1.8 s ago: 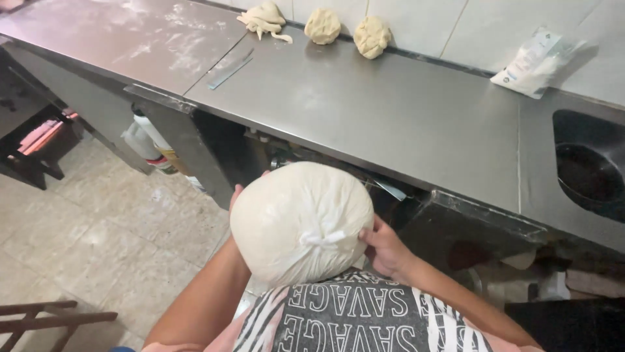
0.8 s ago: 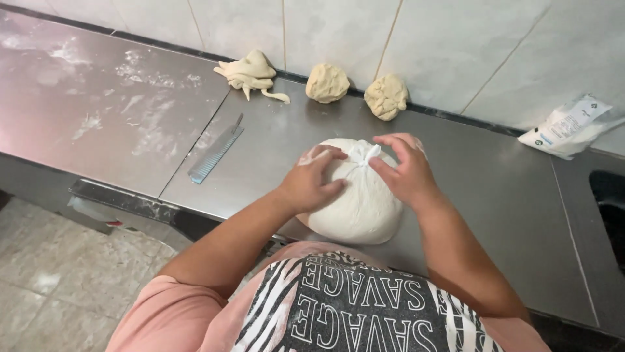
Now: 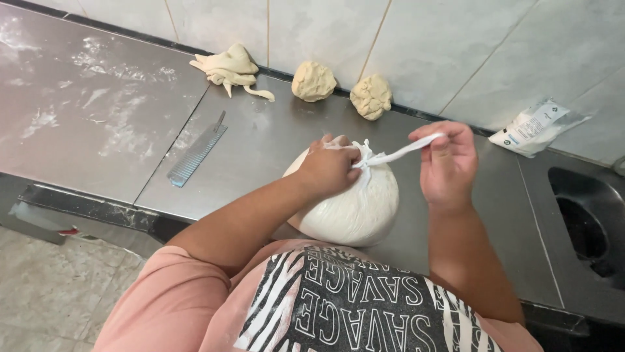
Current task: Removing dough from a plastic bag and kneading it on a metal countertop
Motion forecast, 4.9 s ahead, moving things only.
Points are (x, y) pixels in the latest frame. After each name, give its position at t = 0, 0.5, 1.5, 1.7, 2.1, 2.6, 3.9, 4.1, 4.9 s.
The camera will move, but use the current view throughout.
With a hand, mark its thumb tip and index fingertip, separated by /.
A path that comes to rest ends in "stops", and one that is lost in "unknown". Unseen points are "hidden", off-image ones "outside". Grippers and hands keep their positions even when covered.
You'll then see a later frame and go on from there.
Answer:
large white dough: (346, 198) (346, 198) (346, 198) (346, 198) (346, 198) (346, 198) (340, 186) (340, 188) (338, 174)
white plastic bag with handles: (348, 194) (337, 196) (344, 201) (346, 202) (341, 196) (333, 202) (337, 204) (338, 207) (339, 184)
left hand: (360, 172)/(354, 166) (323, 161)/(312, 154) (325, 176)/(314, 180) (310, 185)/(325, 164) (300, 174)/(336, 133) (301, 168)/(303, 153) (295, 206)/(295, 205) (304, 208)/(299, 204) (299, 197)/(293, 189)
right hand: (440, 141)/(437, 134) (353, 189)/(363, 184) (394, 184)/(401, 205) (395, 188)/(400, 184) (398, 193)/(391, 148) (395, 199)/(393, 188) (374, 240)/(387, 246) (377, 229)/(386, 231) (376, 197)/(382, 212)

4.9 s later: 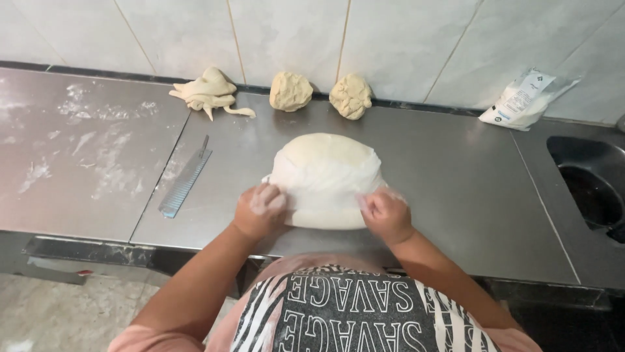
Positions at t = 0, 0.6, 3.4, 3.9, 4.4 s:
white plastic bag with handles: (325, 192) (323, 207) (577, 138) (492, 165) (483, 163)
left hand: (289, 210)/(281, 204) (267, 220)/(265, 217) unknown
right hand: (364, 199)/(372, 212) (360, 222)/(370, 195) (586, 201)/(592, 190) (543, 217)/(556, 217) (519, 196)/(531, 189)

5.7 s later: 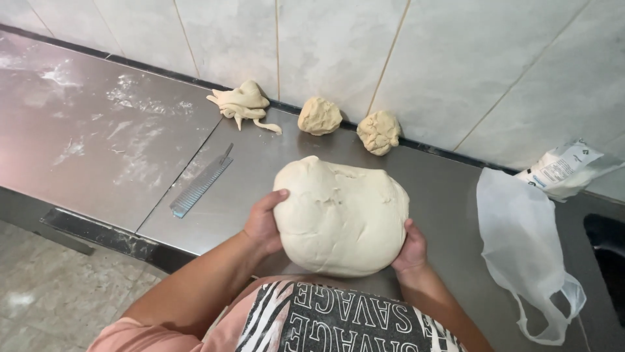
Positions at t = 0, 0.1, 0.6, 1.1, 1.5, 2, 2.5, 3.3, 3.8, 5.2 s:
large white dough: (341, 217) (325, 216) (305, 219) (302, 212) (293, 216) (315, 218) (319, 226) (321, 218) (323, 224) (319, 223)
left hand: (295, 188)/(306, 183) (270, 182)/(278, 170) (306, 214)/(301, 178) (306, 210)/(299, 181) (338, 230)/(353, 197) (398, 241)/(410, 217) (389, 237)/(401, 201) (397, 303)/(419, 259) (318, 244)/(316, 199) (292, 201)/(297, 170)
right hand: (408, 213)/(385, 202) (389, 218)/(377, 204) (378, 225)/(396, 206) (419, 293)/(429, 282) (418, 295)/(425, 291) (416, 294)/(423, 293) (415, 295)/(422, 295) (416, 298)/(421, 296) stops

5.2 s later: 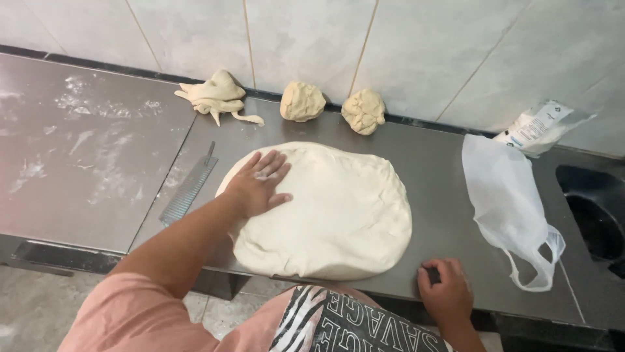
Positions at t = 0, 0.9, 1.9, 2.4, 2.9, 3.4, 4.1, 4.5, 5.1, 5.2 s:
large white dough: (316, 210) (307, 209) (294, 207) (289, 202) (285, 197) (296, 195) (307, 203) stops
left hand: (291, 194)/(290, 162) (253, 228)/(247, 195) (357, 203)/(353, 164) (403, 184)/(397, 158) (406, 181)/(403, 147) (413, 244)/(419, 215) (362, 279)/(365, 233) (230, 222)/(199, 199) (237, 224)/(205, 202) (237, 223)/(206, 202)
right hand: (423, 271)/(426, 268) (423, 271)/(426, 269) (433, 264)/(436, 263) (434, 263)/(436, 262) (436, 263)/(438, 264) (434, 267)/(437, 264) (429, 205)/(433, 197) (359, 124)/(386, 96) (351, 118)/(375, 88) (359, 114)/(385, 89)

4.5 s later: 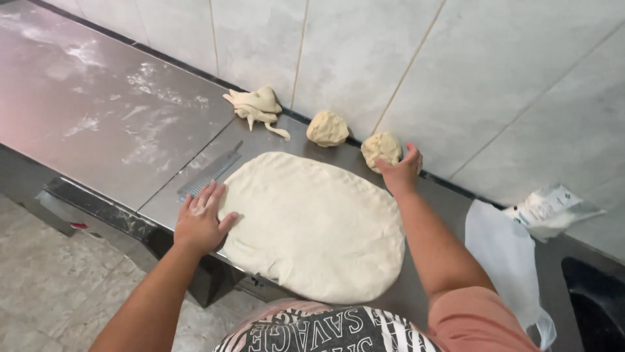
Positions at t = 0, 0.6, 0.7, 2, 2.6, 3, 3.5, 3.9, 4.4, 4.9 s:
yellowish dough ball: (381, 151) (389, 153) (394, 153) (311, 186) (319, 188) (316, 195) (316, 210) (307, 219) (311, 218) (299, 227)
left hand: (239, 213)/(219, 186) (244, 216)/(223, 190) (245, 215)/(224, 190) (266, 212)/(260, 176) (312, 205)/(319, 178) (302, 221)/(309, 184) (298, 234)/(304, 218) (285, 284)/(299, 234) (300, 259)/(301, 228) (267, 282)/(275, 239)
right hand: (379, 162)/(409, 145) (374, 157)/(401, 137) (382, 156)/(410, 140) (297, 193)/(324, 164) (313, 197)/(327, 189) (312, 218)/(329, 178) (307, 243)/(314, 213) (275, 292)/(298, 245) (279, 302)/(291, 259) (255, 298)/(279, 247)

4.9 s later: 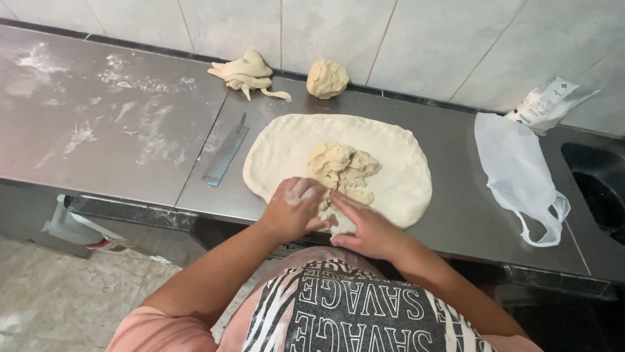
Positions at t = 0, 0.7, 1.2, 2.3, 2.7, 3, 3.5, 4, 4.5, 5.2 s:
left hand: (333, 227)/(325, 190) (325, 227)/(323, 202) (332, 217)/(322, 179) (333, 162)/(330, 162) (333, 163)/(330, 157) (338, 161)/(333, 158) (350, 128)/(338, 136) (323, 152)/(324, 135) (339, 183)/(321, 173) (326, 184)/(324, 164)
right hand: (329, 243)/(332, 196) (315, 221)/(327, 186) (351, 187)/(349, 174) (342, 177)/(348, 178) (340, 166)/(347, 171) (355, 152)/(352, 158) (348, 141)/(352, 150) (342, 134)/(345, 138) (331, 148)/(324, 132) (346, 176)/(339, 156)

